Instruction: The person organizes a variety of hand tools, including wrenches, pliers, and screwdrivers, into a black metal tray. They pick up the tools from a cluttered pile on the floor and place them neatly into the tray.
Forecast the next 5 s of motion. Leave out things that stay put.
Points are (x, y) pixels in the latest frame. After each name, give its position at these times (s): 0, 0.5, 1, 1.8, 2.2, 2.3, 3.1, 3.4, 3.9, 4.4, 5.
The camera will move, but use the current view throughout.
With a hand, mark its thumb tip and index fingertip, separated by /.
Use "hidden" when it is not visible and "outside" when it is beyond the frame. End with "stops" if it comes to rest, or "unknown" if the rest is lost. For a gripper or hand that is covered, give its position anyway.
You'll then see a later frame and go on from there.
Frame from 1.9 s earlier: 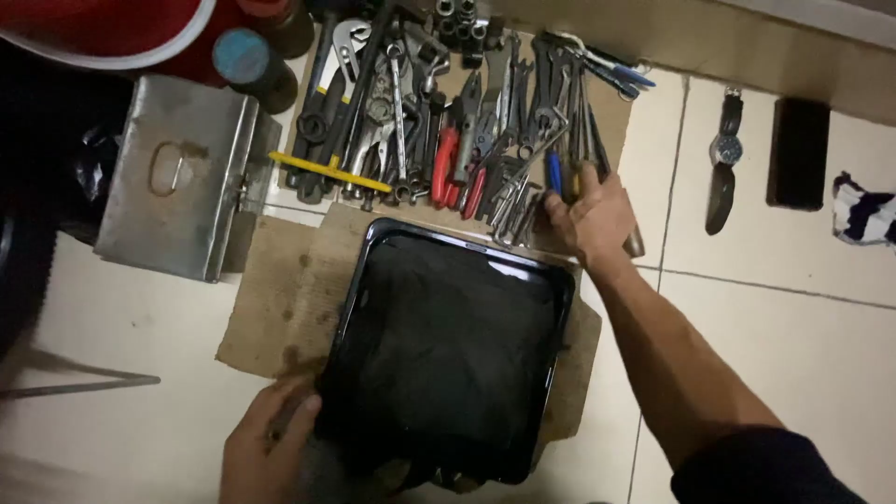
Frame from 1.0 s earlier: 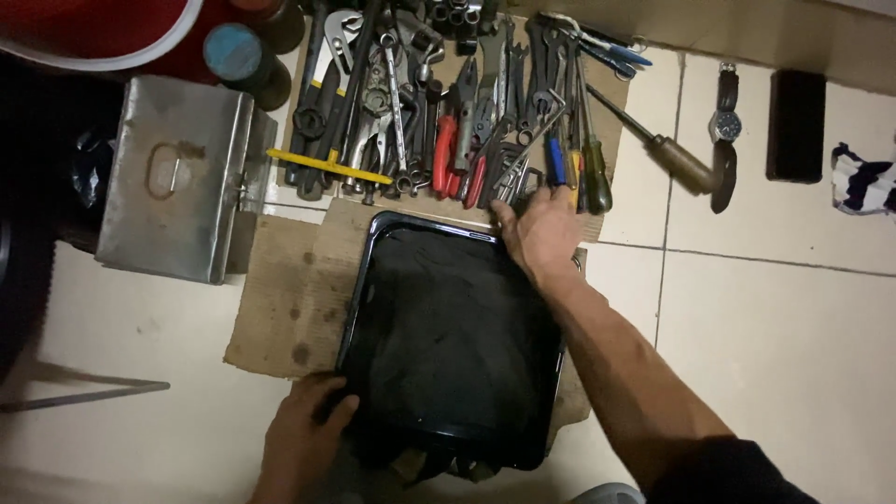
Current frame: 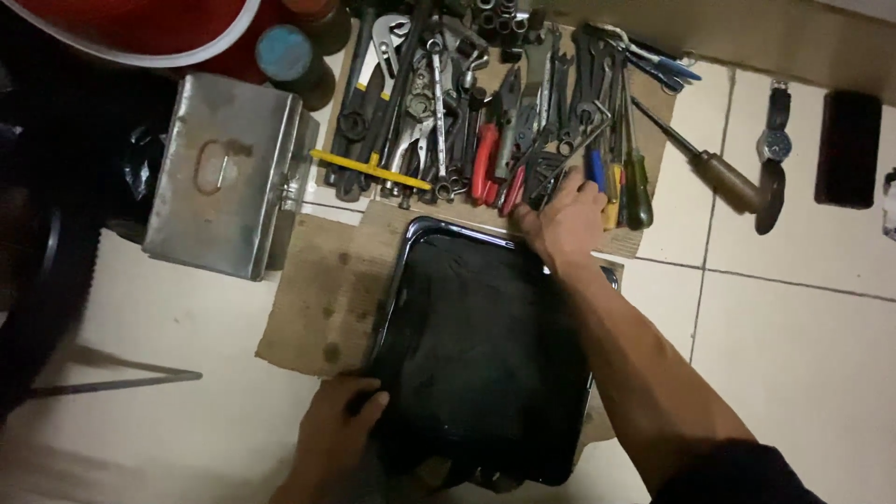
dark cloth rag: (480, 343) (480, 343) (480, 343) (480, 334) (482, 335) (468, 357) (294, 305) stops
bunch of small hex keys: (546, 178) (541, 174) (536, 179) (542, 187) (547, 183) (543, 183) (500, 231) (447, 262) (444, 258) (457, 264) (457, 264)
left hand: (380, 401)/(374, 389) (380, 402)/(376, 391) (384, 405)/(381, 396) (407, 387)/(395, 346) (445, 374)/(442, 356) (433, 411)/(433, 373) (368, 383)/(348, 350) (394, 375)/(379, 335) (386, 381)/(372, 337) stops
right hand: (519, 207)/(572, 177) (529, 198)/(569, 177) (523, 191)/(580, 143) (545, 191)/(571, 143) (543, 184)/(557, 170) (543, 192)/(557, 177) (514, 255)/(499, 229) (459, 288)/(451, 258) (452, 253)/(454, 238) (558, 231)/(556, 220) (531, 229)/(510, 211)

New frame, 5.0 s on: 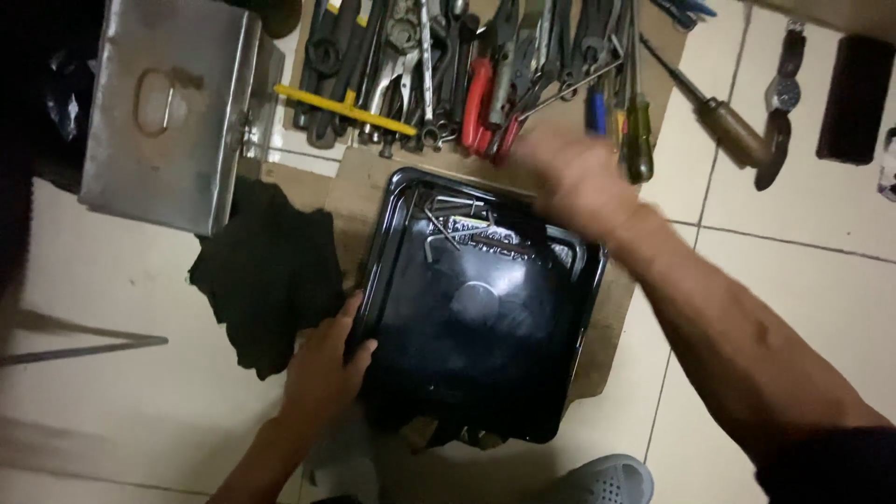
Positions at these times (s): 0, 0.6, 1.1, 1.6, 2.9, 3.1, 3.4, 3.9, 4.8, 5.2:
bunch of small hex keys: (454, 221) (454, 221) (454, 221) (445, 210) (461, 221) (462, 220) (462, 223) (471, 218) stops
long hex key: (573, 88) (573, 88) (573, 88) (594, 69) (463, 244) (464, 243) (469, 244) (476, 241) (497, 244) (492, 251)
left hand: (370, 346)/(358, 296) (370, 347)/(358, 295) (370, 347)/(360, 288) (429, 257)/(433, 223) (424, 231)/(423, 202) (423, 223)/(424, 200) (428, 228)/(425, 200) (434, 221)/(429, 199) (444, 234)/(435, 196) (449, 253)/(457, 198)
right hand: (538, 178)/(516, 157) (506, 247)/(506, 237) (502, 175)/(492, 160) (558, 84)/(566, 97) (502, 247)/(501, 252) (481, 257)/(499, 229) (477, 255)/(494, 239) (487, 242)/(498, 253) (501, 252)/(510, 257) (513, 254)/(511, 253)

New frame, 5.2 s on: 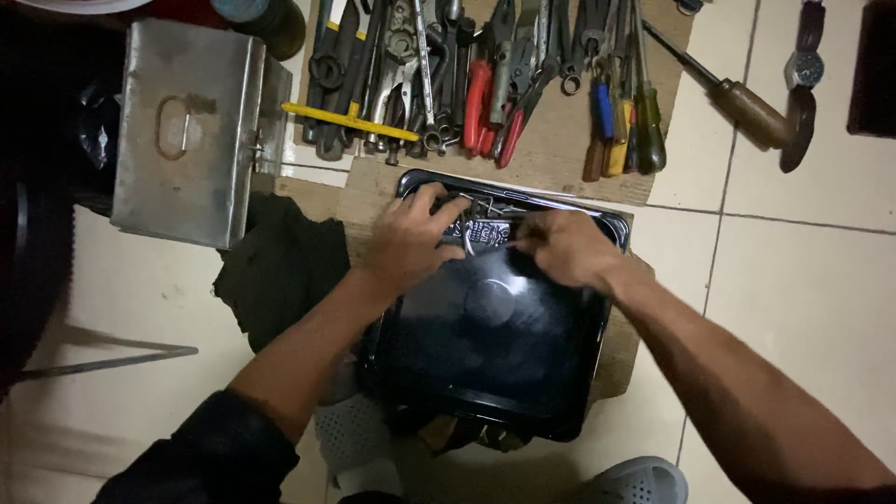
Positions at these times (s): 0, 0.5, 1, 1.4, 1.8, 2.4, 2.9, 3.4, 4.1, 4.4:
long hex key: (501, 248) (501, 221) (535, 218) stops
bunch of blue, yellow and brown screwdrivers: (608, 113) (608, 113) (619, 97) (623, 92) (614, 89) (625, 93) (641, 150) (479, 223) (370, 302) (346, 311)
green-handled screwdriver: (645, 91) (645, 91) (645, 91) (657, 65) (656, 66) (667, 71) outside stops
bunch of dark wrenches: (585, 39) (585, 39) (585, 39) (585, 39) (585, 39) (585, 39) (585, 39) (585, 39) (585, 39) outside
left hand: (461, 254)/(465, 200) (464, 226)/(441, 190) (444, 281)/(417, 226) (446, 282)/(420, 232) (445, 281)/(422, 231) (446, 284)/(421, 234) (459, 277)/(428, 224) (501, 223)/(518, 228) (404, 323)/(422, 295) (388, 340)/(400, 302)
right hand: (523, 251)/(522, 250) (512, 229)/(509, 215) (601, 124)/(661, 107) (595, 121)/(641, 109) (614, 98)/(642, 91) (619, 121)/(635, 125) (619, 176)/(615, 159) (495, 262)/(493, 235) (592, 18)/(628, 60) (560, 12)/outside

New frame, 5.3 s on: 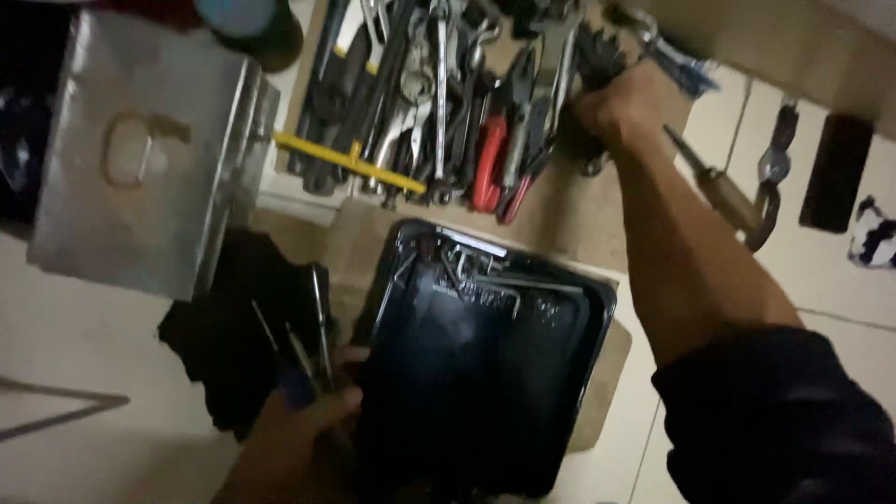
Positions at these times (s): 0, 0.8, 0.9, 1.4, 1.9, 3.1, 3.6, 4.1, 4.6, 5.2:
bunch of blue, yellow and brown screwdrivers: (311, 381) (346, 392) (347, 393) (371, 391) (399, 383) (421, 362) (424, 355) (384, 407) (341, 392) (342, 395)
bunch of dark wrenches: (598, 91) (594, 115) (592, 117) (607, 165) (585, 252) (527, 302) (521, 302) (534, 300) stops
bunch of large silver wrenches: (560, 70) (560, 70) (560, 70) (560, 70) (560, 70) (560, 70) (560, 70) (560, 70) (566, 31) (555, 41)
left hand: (354, 402)/(363, 356) (385, 409)/(393, 369) (386, 409)/(396, 374) (404, 408)/(425, 362) (440, 389)/(437, 360) (461, 373)/(444, 359) (464, 363)/(449, 354) (425, 431)/(433, 371) (380, 423)/(389, 363) (378, 419)/(384, 360)
right hand: (588, 100)/(615, 94) (592, 124)/(614, 109) (583, 130)/(613, 113) (603, 157)/(596, 155) (555, 280)/(557, 279) (524, 342)/(546, 302) (536, 326)/(559, 289) (587, 99)/(611, 101) (544, 51)/(565, 82) (546, 57)/(556, 75)

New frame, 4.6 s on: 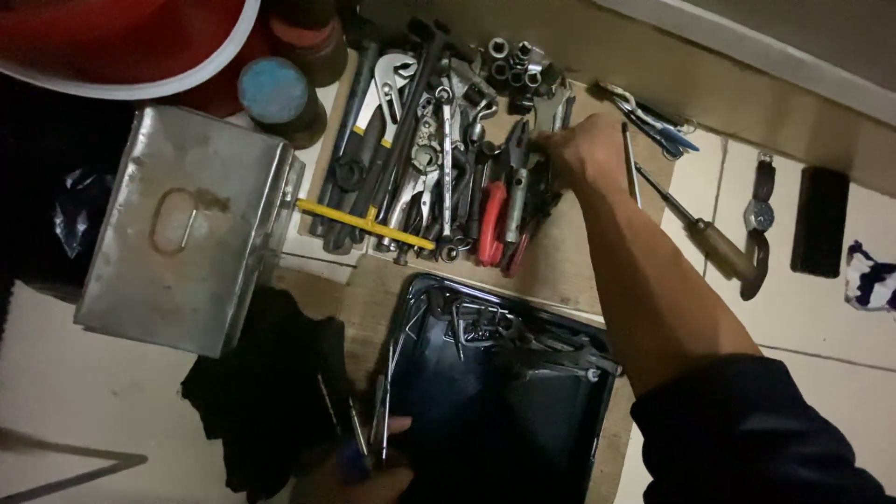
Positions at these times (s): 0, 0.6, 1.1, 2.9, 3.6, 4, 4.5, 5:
bunch of blue, yellow and brown screwdrivers: (361, 455) (361, 458) (357, 454) (402, 474) (411, 495) (414, 486) (418, 484) (448, 416)
bunch of dark wrenches: (552, 351) (552, 351) (552, 351) (552, 351) (552, 351) (552, 351) (552, 351) (539, 364)
bunch of large silver wrenches: (556, 123) (546, 127) (555, 130) (523, 355) (469, 382) (509, 406) (525, 407) (527, 398)
left hand: (400, 487)/(406, 425) (397, 483)/(401, 421) (394, 475)/(401, 423) (434, 496)/(440, 450) outside/(448, 465) outside/(450, 458) (453, 500)/(453, 457) (486, 419)/(470, 399)
right hand: (538, 139)/(558, 163) (540, 140)/(549, 154) (543, 147)/(555, 155) (544, 375)/(524, 357) (481, 407)/(468, 386) (529, 435)/(506, 405) (548, 440)/(580, 379) (564, 407)/(599, 361)

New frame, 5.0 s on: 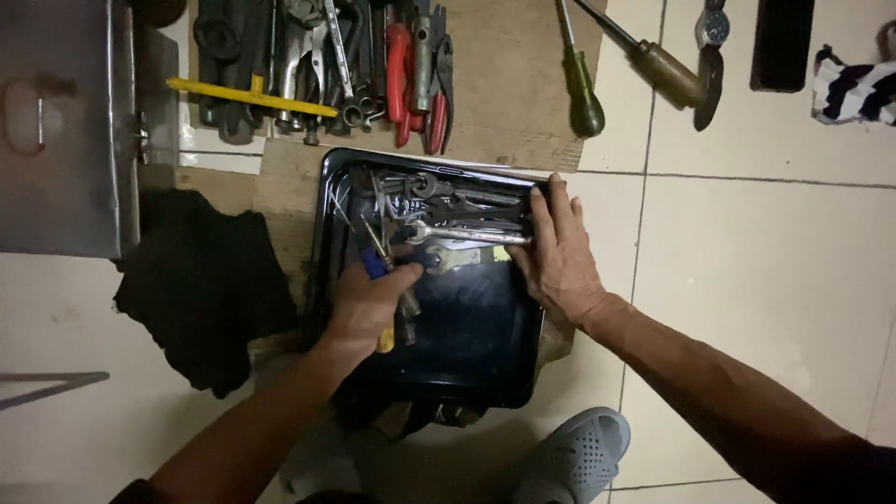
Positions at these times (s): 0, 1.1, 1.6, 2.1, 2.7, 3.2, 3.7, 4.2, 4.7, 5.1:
bunch of blue, yellow and brown screwdrivers: (384, 270) (371, 259) (367, 254) (371, 279) (335, 281) (301, 279) (232, 202) (242, 179) stops
left hand: (421, 265)/(408, 253) (404, 244)/(396, 227) (406, 246)/(395, 212) (401, 252)/(396, 242) (364, 256)/(358, 247) (326, 264)/(322, 247) (265, 208)/(259, 219) (265, 197)/(254, 206) (259, 194)/(248, 192) (255, 194)/(247, 183)
right hand: (504, 245)/(533, 188) (492, 241)/(494, 218) (489, 250)/(488, 234) (389, 319)/(399, 263) (428, 127)/(448, 118) (446, 40)/(459, 15) outside outside outside outside

